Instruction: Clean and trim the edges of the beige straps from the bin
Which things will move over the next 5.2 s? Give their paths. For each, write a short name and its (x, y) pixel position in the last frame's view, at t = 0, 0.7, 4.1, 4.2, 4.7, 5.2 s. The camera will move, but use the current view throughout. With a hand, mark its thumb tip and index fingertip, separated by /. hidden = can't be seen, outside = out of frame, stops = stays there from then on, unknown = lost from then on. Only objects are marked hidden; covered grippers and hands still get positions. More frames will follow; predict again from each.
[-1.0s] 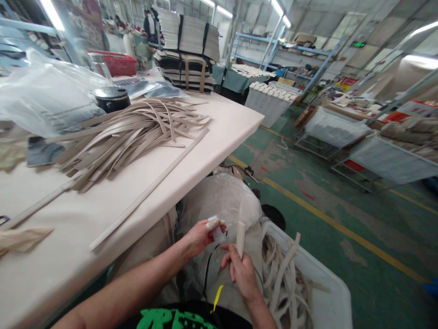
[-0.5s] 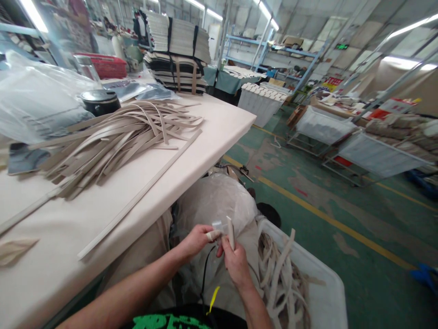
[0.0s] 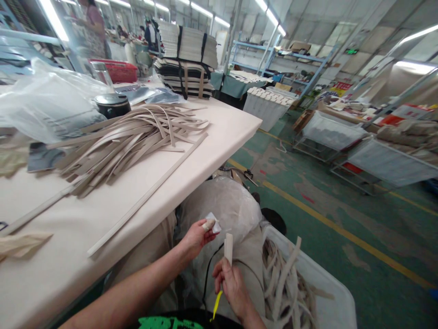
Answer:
beige strap: (229, 250) (219, 246) (222, 239) (223, 238) (226, 248) (234, 256)
left hand: (215, 219)/(215, 224) (221, 227)/(221, 232) unknown
right hand: (224, 259)/(213, 277) (217, 253)/(203, 274) (227, 252)/(220, 260) (227, 251)/(220, 259) (240, 238)/(234, 235) (230, 238)/(226, 231)

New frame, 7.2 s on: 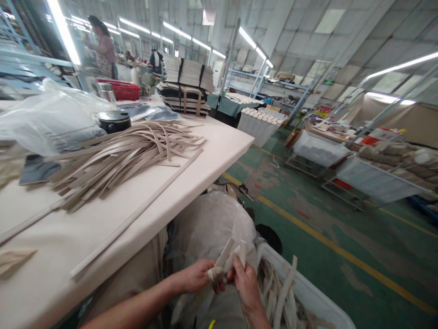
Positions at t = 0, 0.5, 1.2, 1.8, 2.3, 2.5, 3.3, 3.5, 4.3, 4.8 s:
beige strap: (221, 263) (223, 268) (224, 265) (225, 266) (226, 265) (226, 264) (229, 261) (230, 259) (233, 271) (226, 304)
left hand: (224, 270)/(228, 287) (228, 278)/(229, 291) (224, 281)/(226, 288) (222, 283)/(227, 285) (219, 285)/(224, 286) (219, 285)/(223, 286) (218, 283)/(223, 287) (217, 283)/(221, 286) (220, 293)/(217, 288) (231, 291)/(235, 295)
right hand: (235, 253)/(230, 274) (226, 262)/(229, 282) (226, 263)/(227, 285) (232, 262)/(232, 283) stops

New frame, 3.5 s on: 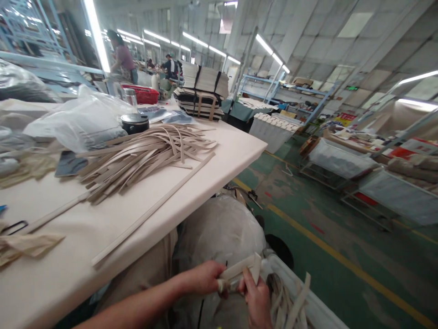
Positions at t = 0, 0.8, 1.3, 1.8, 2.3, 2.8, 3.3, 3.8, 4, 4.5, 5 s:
beige strap: (238, 269) (242, 281) (233, 316) (229, 311) (235, 305) outside outside (248, 280) (220, 281) (219, 270) (234, 271)
left hand: (224, 292)/(228, 296) (227, 303)/(224, 297) (240, 303)/(243, 308) (239, 295)/(231, 307) (226, 297)/(226, 306) (226, 307)/(225, 315) (233, 308)/(228, 319) (233, 280)/(233, 279) (229, 263)/(231, 266) (227, 259)/(228, 271) (232, 274)/(228, 286)
right hand: (244, 268)/(242, 289) (263, 273)/(259, 294) (259, 284)/(251, 290) (259, 278)/(259, 307) (269, 282)/(262, 279) (324, 307)/(316, 306) (292, 317)/(280, 312) (240, 280)/(234, 288) (218, 286)/(214, 295) (219, 274)/(211, 278) (239, 267)/(232, 276)

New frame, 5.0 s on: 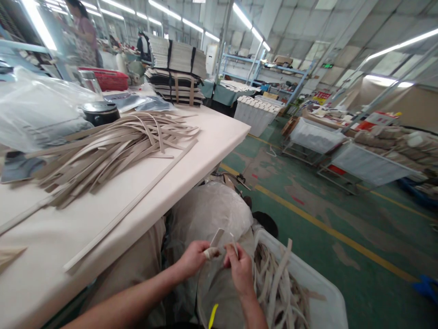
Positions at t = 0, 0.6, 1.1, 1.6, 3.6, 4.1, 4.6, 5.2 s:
beige strap: (222, 249) (248, 311) (313, 304) (378, 325) hidden hidden hidden hidden
beige strap: hidden hidden hidden hidden hidden (289, 294) (275, 291) (251, 285)
left hand: (220, 251)/(218, 262) (224, 266)/(222, 277) (221, 267)/(224, 259) (220, 265)/(222, 259) (217, 282)/(220, 282) (217, 285)/(221, 281) (217, 285)/(222, 280) (224, 327)/(234, 283)
right hand: (227, 244)/(222, 252) (261, 241)/(256, 242) (346, 269)/(340, 267) outside (260, 309)/(261, 316) (285, 305)/(283, 314) unknown

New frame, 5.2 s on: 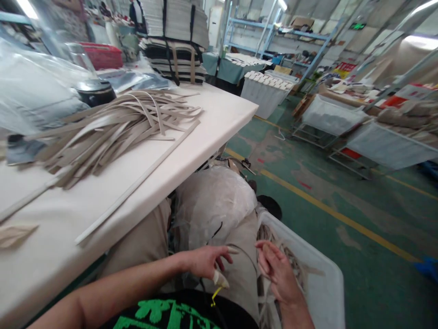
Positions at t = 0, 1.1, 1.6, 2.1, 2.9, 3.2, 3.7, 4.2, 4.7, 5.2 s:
beige strap: (253, 261) (246, 232) (244, 233) (240, 231) (242, 226) (216, 222) (216, 223) (217, 223) (241, 216) (229, 209)
clear plastic sleeve: hidden hidden hidden hidden (203, 206) (208, 214) (208, 214) (207, 216) (218, 196) (221, 215)
left hand: (226, 295)/(236, 258) (209, 232)/(210, 238) unknown
right hand: (260, 246)/(252, 245) (240, 227)/(234, 229) (239, 228)/(235, 230) (237, 228)/(232, 230) (237, 223)/(228, 223) (208, 223)/(208, 218) (206, 228)/(208, 217) (206, 226)/(210, 214) (232, 214)/(230, 222) (221, 207)/(224, 218)

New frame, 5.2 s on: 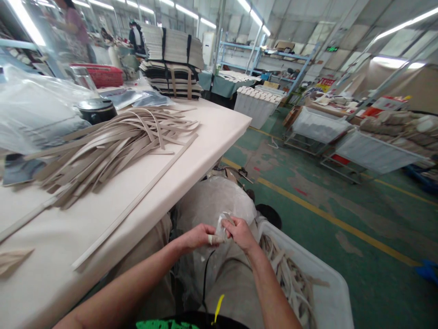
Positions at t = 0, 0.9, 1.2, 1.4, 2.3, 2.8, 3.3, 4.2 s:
beige strap: (230, 221) (234, 200) (231, 202) (231, 202) (227, 252) (222, 251) stops
clear plastic sleeve: (222, 228) (224, 227) (223, 228) (223, 230) (226, 233) stops
left hand: (224, 242)/(219, 246) (225, 244)/(216, 256) (222, 244)/(219, 256) (224, 248)/(218, 259) (221, 226)/(215, 241) (223, 233)/(215, 245) stops
right hand: (221, 220)/(226, 230) (227, 201)/(228, 208) (224, 202)/(226, 209) (224, 202)/(226, 209) (217, 256)/(214, 271) (214, 258)/(216, 272) (218, 256)/(219, 269) (219, 256)/(220, 268)

